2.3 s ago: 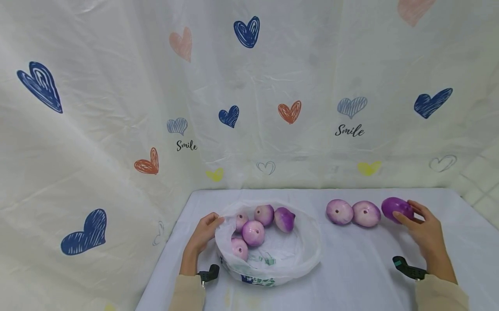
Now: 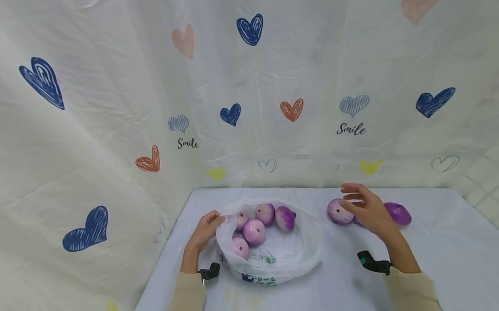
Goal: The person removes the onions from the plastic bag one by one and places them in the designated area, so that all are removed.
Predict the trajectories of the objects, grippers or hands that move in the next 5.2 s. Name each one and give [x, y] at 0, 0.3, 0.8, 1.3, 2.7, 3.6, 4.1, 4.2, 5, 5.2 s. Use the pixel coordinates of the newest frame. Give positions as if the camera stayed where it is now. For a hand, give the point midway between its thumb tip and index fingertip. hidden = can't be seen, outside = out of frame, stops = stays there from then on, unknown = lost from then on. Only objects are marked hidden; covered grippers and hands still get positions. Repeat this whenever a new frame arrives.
purple and white onion: [285, 219] [285, 219] [285, 219] [285, 218] [284, 218] [315, 215] [339, 218] [340, 221] [347, 228] [347, 229]
right hand: [348, 195] [317, 205] [291, 223] [287, 224] [290, 221] [324, 216] [347, 219] [349, 221] [356, 229] [356, 231]

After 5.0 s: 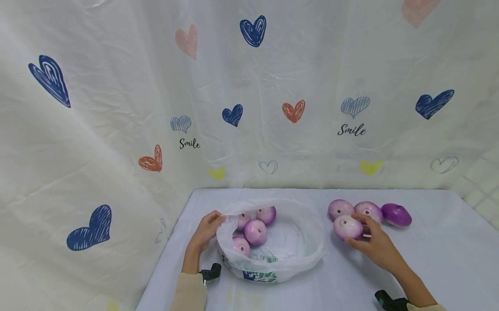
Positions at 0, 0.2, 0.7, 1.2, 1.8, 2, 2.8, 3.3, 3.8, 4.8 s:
right hand: [357, 229] [357, 231] [357, 234] [358, 234] [359, 233] [359, 234] [361, 231] [345, 220] [291, 230] [262, 233]

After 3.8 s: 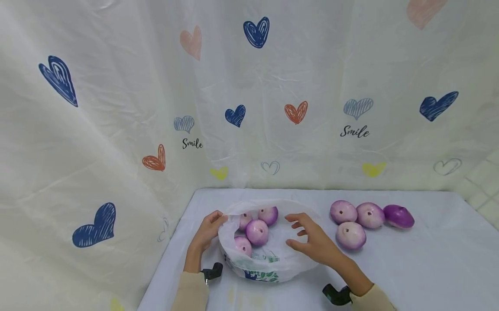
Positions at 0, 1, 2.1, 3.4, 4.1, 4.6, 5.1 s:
purple and white onion: [257, 232] [257, 232] [267, 231] [319, 220] [344, 220] [363, 224] [379, 228]
right hand: [293, 231] [264, 233] [272, 233] [326, 222] [351, 222] [371, 226] [386, 228]

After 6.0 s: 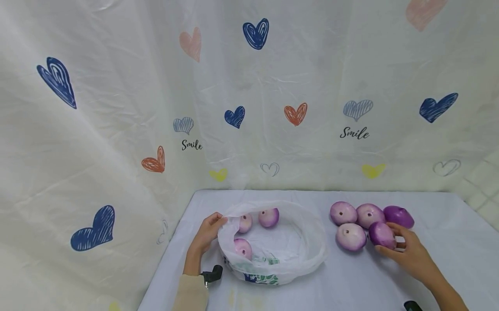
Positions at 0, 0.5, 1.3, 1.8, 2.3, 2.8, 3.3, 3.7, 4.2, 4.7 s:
right hand: [389, 237] [385, 238] [389, 234] [361, 222] [300, 228] [267, 235] [253, 244] [248, 247] stops

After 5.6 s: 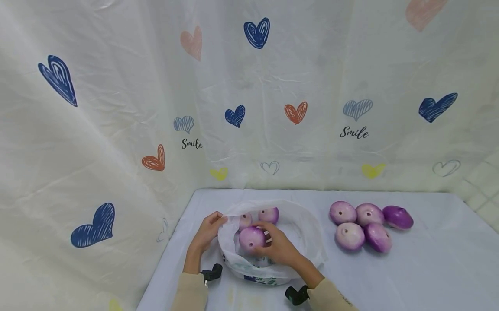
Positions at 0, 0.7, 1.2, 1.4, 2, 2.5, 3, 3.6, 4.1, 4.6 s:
large pale purple onion: [253, 239] [276, 226] [302, 227] [315, 228] [350, 229] [375, 224] [397, 226] [415, 235] [414, 241] [412, 243]
right hand: [259, 238] [283, 225] [311, 225] [324, 226] [361, 226] [388, 222] [409, 225] [428, 228] [426, 233] [426, 237]

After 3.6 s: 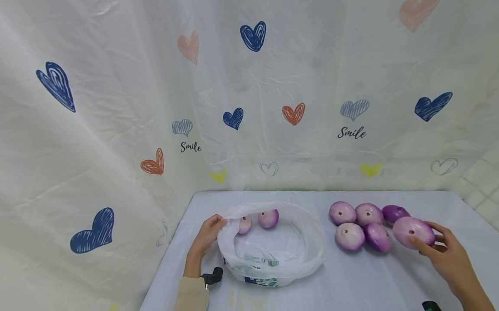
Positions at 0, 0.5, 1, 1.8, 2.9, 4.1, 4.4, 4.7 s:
right hand: [427, 227] [425, 232] [425, 236] [426, 236] [355, 216] [276, 222] [274, 219] [274, 217]

